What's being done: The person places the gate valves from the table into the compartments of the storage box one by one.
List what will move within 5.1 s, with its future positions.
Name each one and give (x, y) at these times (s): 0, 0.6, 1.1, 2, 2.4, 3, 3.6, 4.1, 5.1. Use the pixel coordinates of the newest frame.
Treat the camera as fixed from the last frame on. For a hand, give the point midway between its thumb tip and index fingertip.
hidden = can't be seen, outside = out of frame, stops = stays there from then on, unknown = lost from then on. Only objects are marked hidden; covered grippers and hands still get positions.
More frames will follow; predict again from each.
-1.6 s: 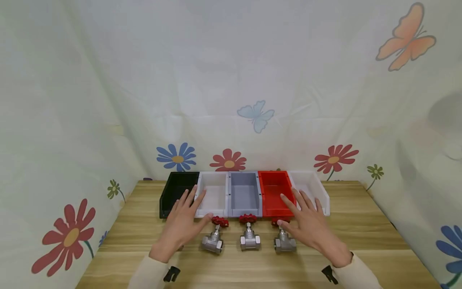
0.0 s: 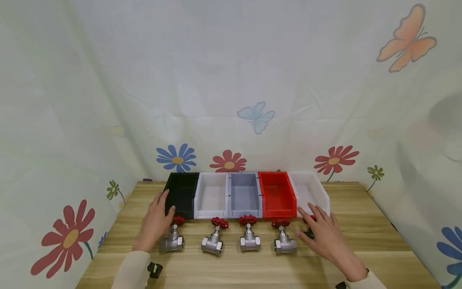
black gate valve with red handwheel: (310, 233) (310, 233) (310, 233) (312, 230) (312, 230) (314, 229) (314, 225) (315, 218) (317, 203)
right hand: (291, 218) (297, 223) (299, 228) (301, 233) (299, 234) (301, 235) (302, 231) (302, 226) (305, 211)

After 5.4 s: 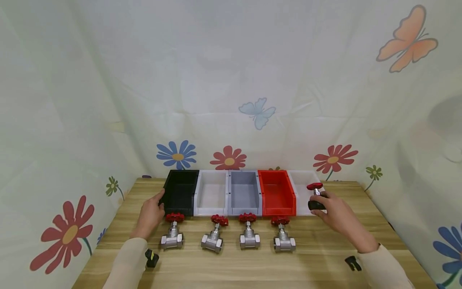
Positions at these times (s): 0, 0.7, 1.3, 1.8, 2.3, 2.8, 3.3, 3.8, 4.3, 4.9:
black gate valve with red handwheel: (317, 197) (316, 189) (313, 186) (311, 185) (308, 185) (307, 187) (305, 191) stops
right hand: (304, 205) (303, 196) (301, 194) (299, 192) (296, 191) (295, 193) stops

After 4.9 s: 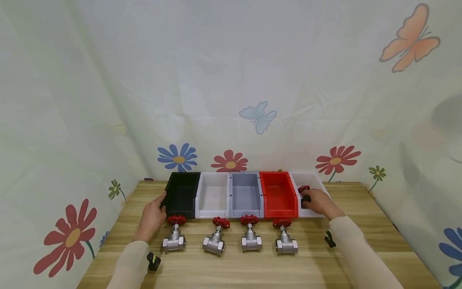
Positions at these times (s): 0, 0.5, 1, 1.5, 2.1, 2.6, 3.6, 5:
right hand: (295, 198) (295, 195) (295, 194) (293, 195) (289, 202) (286, 209) (273, 227) (270, 242)

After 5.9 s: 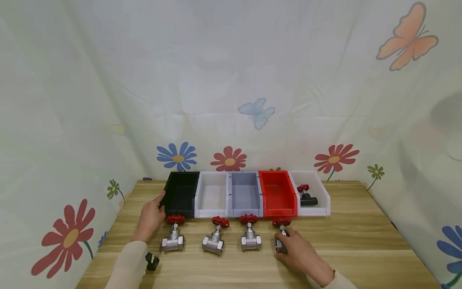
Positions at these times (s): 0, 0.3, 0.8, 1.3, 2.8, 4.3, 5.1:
silver gate valve with red handwheel: (284, 238) (284, 237) (284, 237) (285, 236) (288, 219) (288, 189) (285, 181)
right hand: (269, 244) (269, 244) (270, 244) (271, 244) (273, 229) (274, 201) (271, 192)

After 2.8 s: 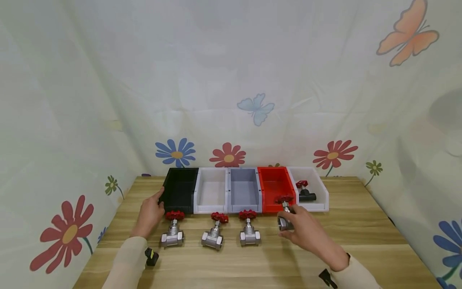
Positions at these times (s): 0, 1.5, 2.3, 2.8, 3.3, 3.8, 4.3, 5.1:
silver gate valve with red handwheel: (287, 215) (287, 185) (284, 178) (281, 177) (278, 178) (277, 181) (277, 184) (274, 188)
right hand: (272, 225) (273, 197) (270, 188) (268, 186) (266, 187) (263, 189) (263, 191) (261, 193)

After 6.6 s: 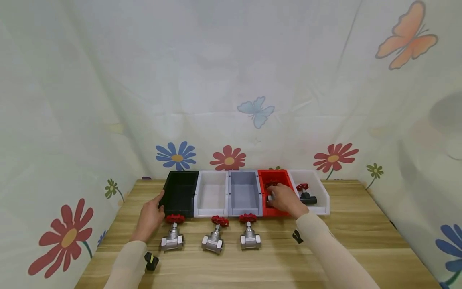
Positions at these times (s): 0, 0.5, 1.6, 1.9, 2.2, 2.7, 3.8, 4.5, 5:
right hand: (263, 195) (263, 191) (256, 199) (253, 204) (248, 210) (243, 223) (240, 239) (238, 241) (237, 241)

